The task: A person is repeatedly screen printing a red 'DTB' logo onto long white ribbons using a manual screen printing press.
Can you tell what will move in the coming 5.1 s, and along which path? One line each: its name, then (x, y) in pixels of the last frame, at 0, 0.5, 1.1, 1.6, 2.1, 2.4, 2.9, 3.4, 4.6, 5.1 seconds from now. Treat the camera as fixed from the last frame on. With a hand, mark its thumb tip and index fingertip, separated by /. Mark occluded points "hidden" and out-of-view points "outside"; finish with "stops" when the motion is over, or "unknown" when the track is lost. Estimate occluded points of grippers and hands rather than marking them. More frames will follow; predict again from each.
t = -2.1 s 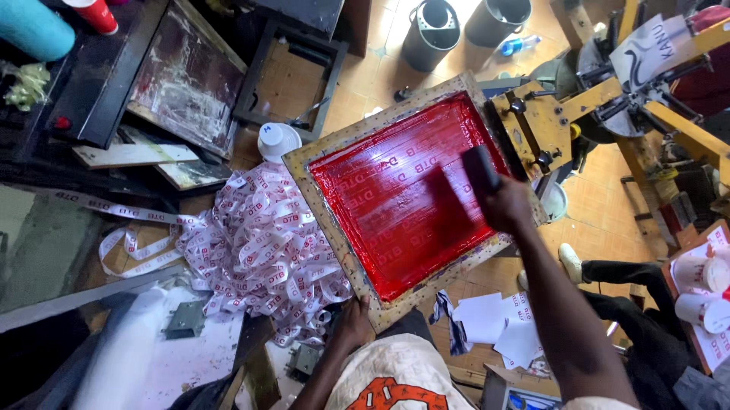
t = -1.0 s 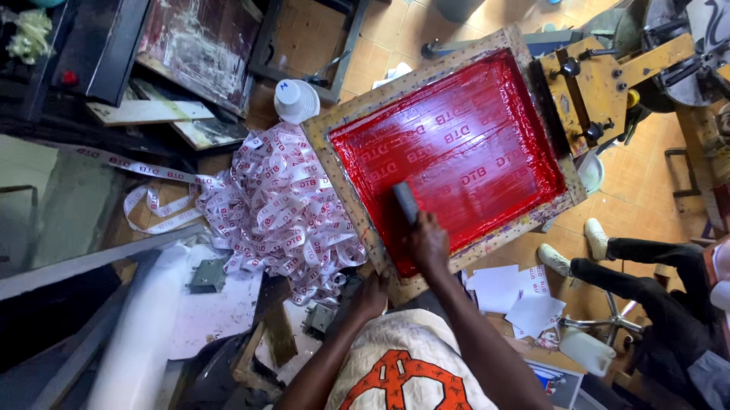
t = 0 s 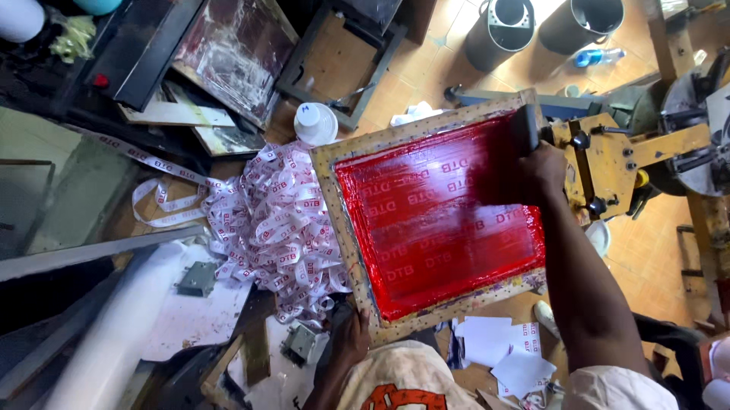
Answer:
dark squeegee: (526, 133) (412, 171) (426, 176) (527, 138) (428, 163) (357, 197) (411, 187) (551, 156) (714, 53) (714, 53)
wooden printing screen with red ink: (439, 219) (448, 214) (445, 217) (444, 217) (444, 214) (447, 217) (448, 217) (439, 215) (605, 222) (521, 78)
white ribbon with DTB logos: hidden hidden hidden hidden hidden hidden hidden hidden (416, 262) (447, 257)
left hand: (366, 319)/(363, 314) (371, 313)/(370, 311) (368, 311)/(371, 314) (365, 310)/(366, 317) (366, 308)/(366, 316) (368, 309)/(369, 313) (365, 308)/(365, 309) (356, 308)/(358, 313) (377, 290)/(379, 294) (370, 285)/(367, 285)
right hand: (526, 164)/(531, 158) (426, 201)/(430, 194) (439, 201)/(441, 202) (527, 167)/(530, 158) (439, 195)/(445, 188) (380, 218)/(386, 208) (422, 201)/(429, 201) (544, 180)/(552, 175) outside (560, 242)/(567, 239)

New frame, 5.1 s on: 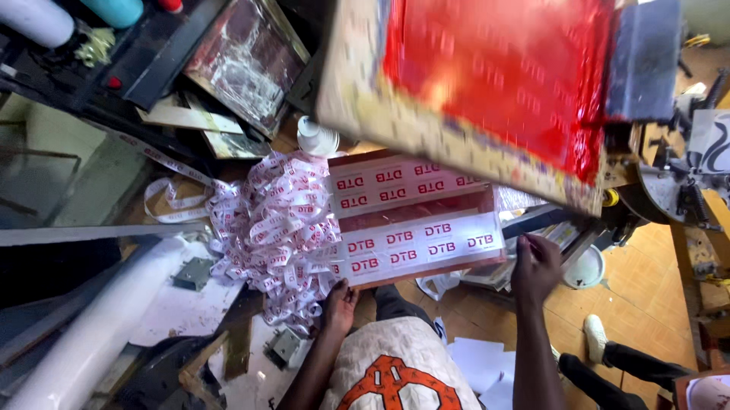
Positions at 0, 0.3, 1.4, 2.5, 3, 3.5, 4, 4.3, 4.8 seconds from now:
white ribbon with DTB logos: (422, 255) (419, 254) (350, 267) (416, 261) stops
white ribbon with DTB logos: (420, 235) (420, 235) (420, 235) (420, 235) (415, 237) (433, 255) (370, 247) (366, 248) (402, 242)
left hand: (346, 277)/(344, 278) (345, 277)/(343, 279) (183, 306)/(185, 304) (367, 276)/(367, 270) (331, 254)/(335, 265) (307, 271)/(309, 274) (216, 283)/(220, 284) (214, 282)/(220, 283) (336, 272)/(327, 256)
right hand: (521, 238)/(529, 236) (511, 230)/(488, 237) (501, 239)/(503, 241) (465, 254)/(464, 251) (503, 215)/(486, 220) (564, 244)/(559, 238) (498, 226)/(497, 238) (503, 224)/(503, 232) (454, 238)/(470, 227)

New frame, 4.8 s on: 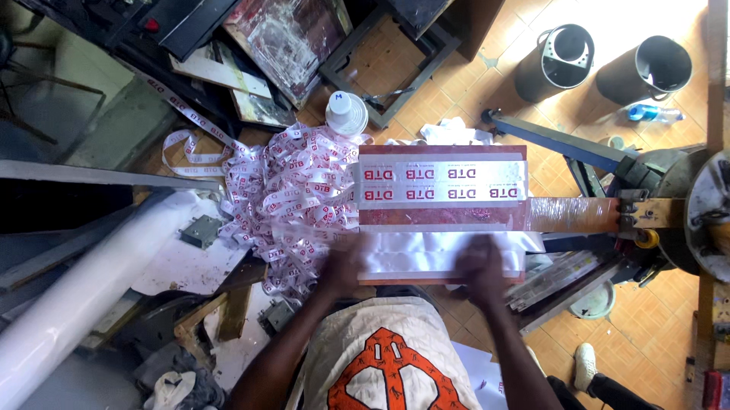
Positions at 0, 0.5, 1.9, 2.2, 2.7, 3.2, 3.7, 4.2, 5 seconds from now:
white ribbon with DTB logos: (420, 243) (437, 247) stops
white ribbon with DTB logos: (441, 194) (436, 198) (356, 207) (347, 219) (380, 205) (364, 198) (360, 196) (358, 199) (433, 196)
left hand: (343, 258)/(337, 239) (352, 202)/(354, 208) (197, 255)/(195, 243) (165, 281)/(163, 267) (195, 220)/(205, 223) (188, 215)/(198, 218) (190, 216)/(199, 217) (191, 219)/(199, 220) (392, 242)/(386, 213)
right hand: (473, 245)/(491, 237) (503, 232)/(502, 223) (441, 217)/(407, 227) (501, 177)/(485, 170) (543, 194)/(542, 193) (513, 192)/(526, 193) (512, 194)/(529, 195) (512, 197)/(527, 198) (465, 217)/(466, 207)

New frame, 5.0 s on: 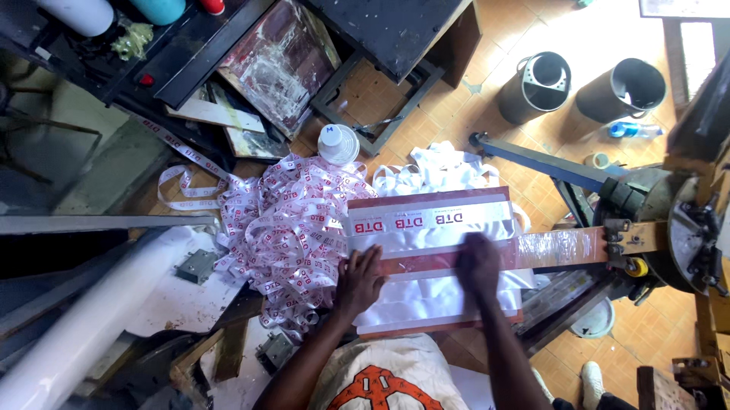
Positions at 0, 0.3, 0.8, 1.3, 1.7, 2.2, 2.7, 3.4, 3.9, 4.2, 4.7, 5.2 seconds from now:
white ribbon with DTB logos: (429, 220) (429, 220) (424, 213) (433, 216) (410, 216) (373, 230) (371, 231) (370, 234) (371, 233) (419, 219) stops
left hand: (389, 275)/(382, 247) (344, 235)/(344, 241) (349, 233)/(352, 239) (371, 237)/(373, 244) (266, 240)/(269, 244) (220, 252)/(227, 253) (224, 255)/(232, 256) (226, 251)/(234, 253) (248, 249)/(240, 255) (373, 253)/(367, 233) (461, 294)/(461, 281) outside
right hand: (460, 247)/(460, 237) (500, 231)/(500, 230) (482, 235)/(480, 236) (480, 230)/(441, 236) (549, 211)/(543, 201) (501, 214)/(507, 219) (499, 213)/(509, 219) (500, 213)/(514, 224) (498, 213)/(523, 219) (430, 235)/(433, 231) (503, 304)/(499, 298) outside

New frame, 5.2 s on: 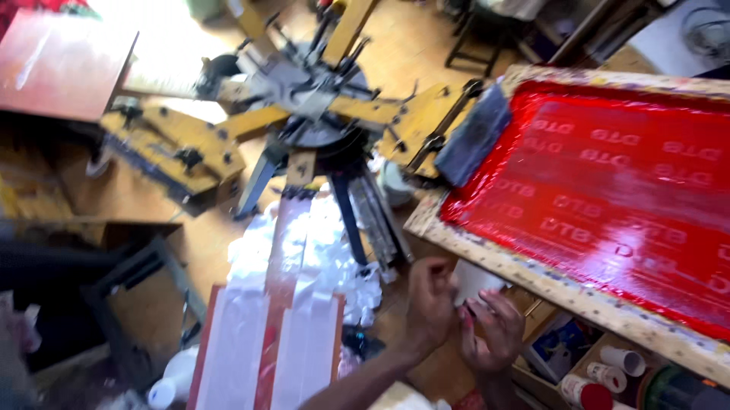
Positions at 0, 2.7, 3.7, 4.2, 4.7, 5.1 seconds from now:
dark squeegee: (472, 137) (472, 137) (249, 223) (281, 241) (297, 280) outside
wooden printing screen with red ink: (605, 205) outside (251, 386) (262, 355) (264, 336) (255, 346)
left hand: (457, 284)/(453, 268) outside outside outside outside outside
right hand: (462, 312)/(467, 300) outside (252, 257)/(253, 231) (271, 292)/(282, 275) (293, 327)/(294, 315) outside

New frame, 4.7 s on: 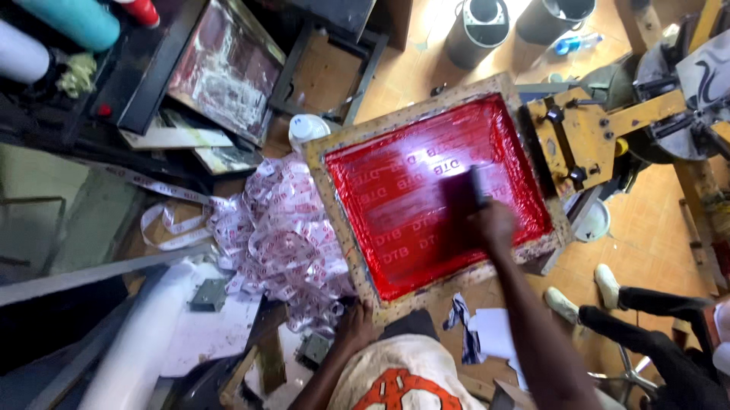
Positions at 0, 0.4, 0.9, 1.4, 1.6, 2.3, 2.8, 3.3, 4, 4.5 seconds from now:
dark squeegee: (474, 191) (360, 243) (518, 175) (433, 214) (378, 242) (493, 118) (416, 149) (361, 174) (489, 125) (380, 167)
left hand: (370, 308)/(363, 295) (372, 312)/(371, 307) (375, 314)/(367, 305) (378, 319)/(370, 307) (375, 322)/(369, 316) (369, 301)/(368, 303) (371, 303)/(368, 312) (375, 307)/(370, 310) (369, 312)/(364, 322) (375, 307)/(370, 309)
right hand: (477, 215)/(479, 210) (374, 263)/(380, 255) (519, 196)/(522, 195) (441, 241)/(446, 232) (392, 261)/(395, 251) (496, 142)/(505, 140) (428, 178)/(433, 173) (384, 193)/(384, 189) (493, 158)/(501, 157) (399, 194)/(404, 187)

